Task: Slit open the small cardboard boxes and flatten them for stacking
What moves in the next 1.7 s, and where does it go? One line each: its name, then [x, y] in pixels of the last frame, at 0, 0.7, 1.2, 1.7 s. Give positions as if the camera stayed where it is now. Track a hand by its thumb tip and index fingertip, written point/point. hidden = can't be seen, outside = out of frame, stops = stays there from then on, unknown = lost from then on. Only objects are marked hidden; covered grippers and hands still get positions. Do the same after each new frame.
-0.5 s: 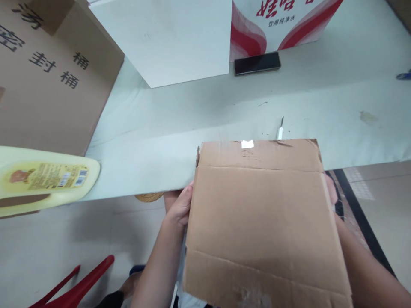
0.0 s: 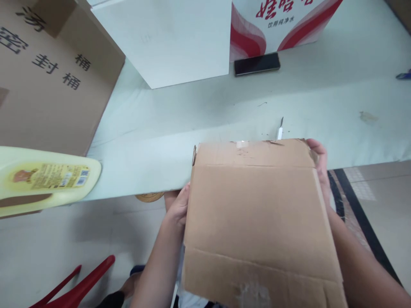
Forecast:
small brown cardboard box: [258, 221] [239, 195] [241, 198] [228, 193]
right hand: [304, 163]/[306, 145] [298, 169]/[290, 151] [291, 164]/[284, 160] [310, 193]/[312, 186]

